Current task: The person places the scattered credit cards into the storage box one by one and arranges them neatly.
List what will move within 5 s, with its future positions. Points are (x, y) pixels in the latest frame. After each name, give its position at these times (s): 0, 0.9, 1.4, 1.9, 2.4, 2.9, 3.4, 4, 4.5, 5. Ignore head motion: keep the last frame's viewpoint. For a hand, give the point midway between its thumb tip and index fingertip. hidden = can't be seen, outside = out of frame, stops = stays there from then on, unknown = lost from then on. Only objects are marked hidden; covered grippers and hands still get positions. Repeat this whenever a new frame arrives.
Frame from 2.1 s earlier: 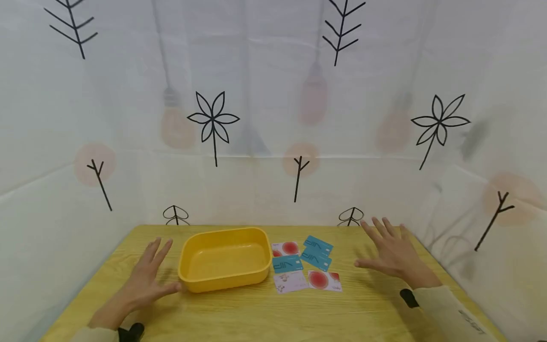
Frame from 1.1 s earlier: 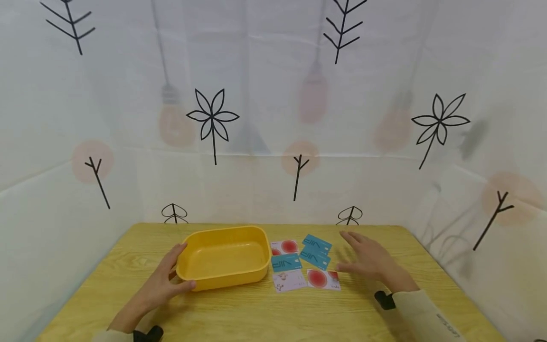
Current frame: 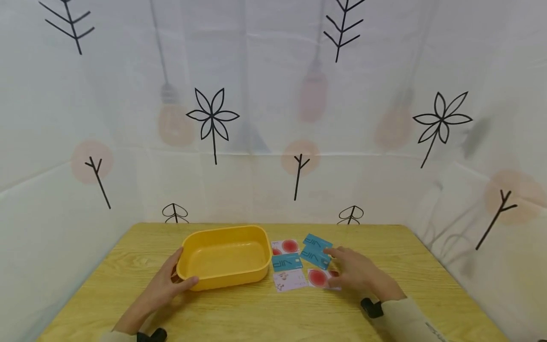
white card with red circles: (323, 278) (324, 279) (324, 279) (324, 279) (323, 279) (324, 278) (323, 276) (308, 265) (286, 251) (264, 246)
right hand: (332, 267) (335, 280) (338, 283) (338, 282) (334, 283) (331, 284) (330, 281) (318, 270) (294, 256) (272, 250)

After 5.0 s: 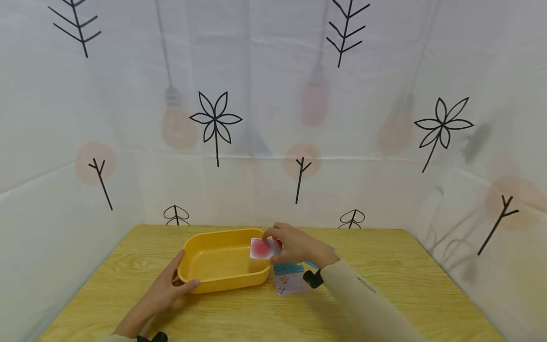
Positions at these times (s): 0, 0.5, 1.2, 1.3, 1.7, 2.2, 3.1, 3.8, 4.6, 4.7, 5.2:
white card with red circles: (265, 249) (237, 246) (218, 247) (216, 248) (210, 253) (209, 259) stops
right hand: (273, 253) (247, 249) (228, 251) (226, 251) (221, 258) (220, 265) (220, 266) (219, 266) (237, 248) (242, 248) (262, 253)

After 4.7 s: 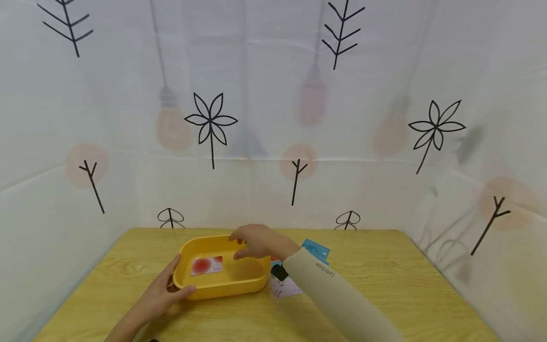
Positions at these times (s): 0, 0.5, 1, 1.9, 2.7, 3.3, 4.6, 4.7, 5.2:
right hand: (238, 251) (259, 256) (277, 263) (292, 280) (294, 291) (298, 291) stops

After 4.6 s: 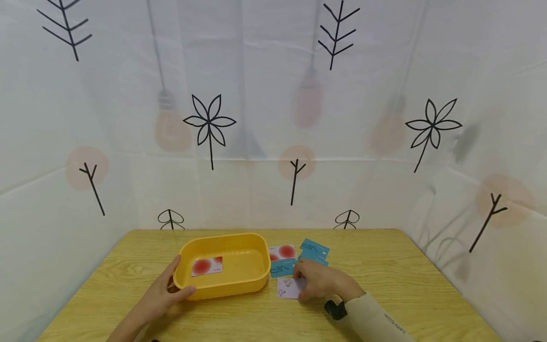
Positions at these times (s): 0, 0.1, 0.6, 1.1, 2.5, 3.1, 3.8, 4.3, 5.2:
pale pink patterned card: (292, 288) (292, 288) (291, 286) (291, 287) (294, 270) (284, 256) (263, 250) (250, 251) (239, 258)
right hand: (303, 291) (303, 291) (301, 293) (300, 293) (303, 273) (293, 260) (271, 254) (258, 253) (246, 261)

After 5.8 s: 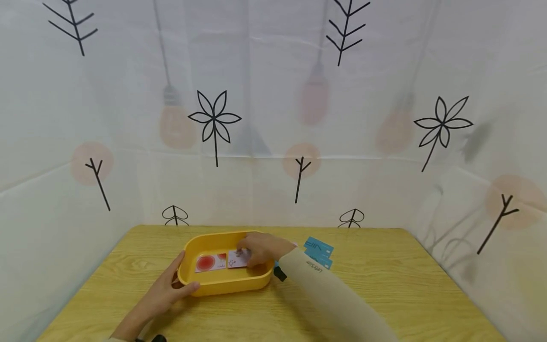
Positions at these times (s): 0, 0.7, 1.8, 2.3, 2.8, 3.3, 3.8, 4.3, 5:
teal blue card: (277, 265) (277, 265) (277, 265) (277, 265) (277, 265) (277, 265) (277, 265) (277, 265) (290, 269)
right hand: (250, 262) (251, 262) (256, 254) (265, 258) (273, 257) (287, 253) (296, 256) (298, 260) (297, 268)

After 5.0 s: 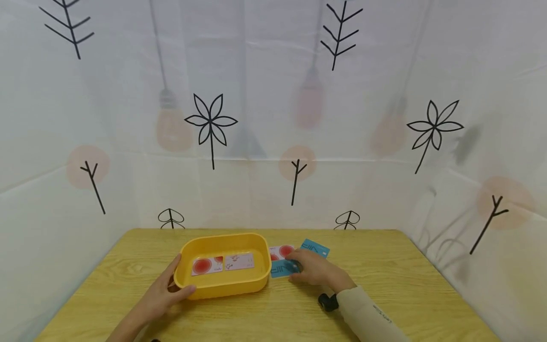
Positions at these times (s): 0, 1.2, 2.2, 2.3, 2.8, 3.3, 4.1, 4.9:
teal blue card: (285, 268) (289, 276) (287, 271) (287, 271) (288, 267) (289, 262) (288, 253) (269, 248)
right hand: (294, 270) (302, 277) (299, 266) (299, 266) (301, 262) (300, 257) (302, 249) (283, 244)

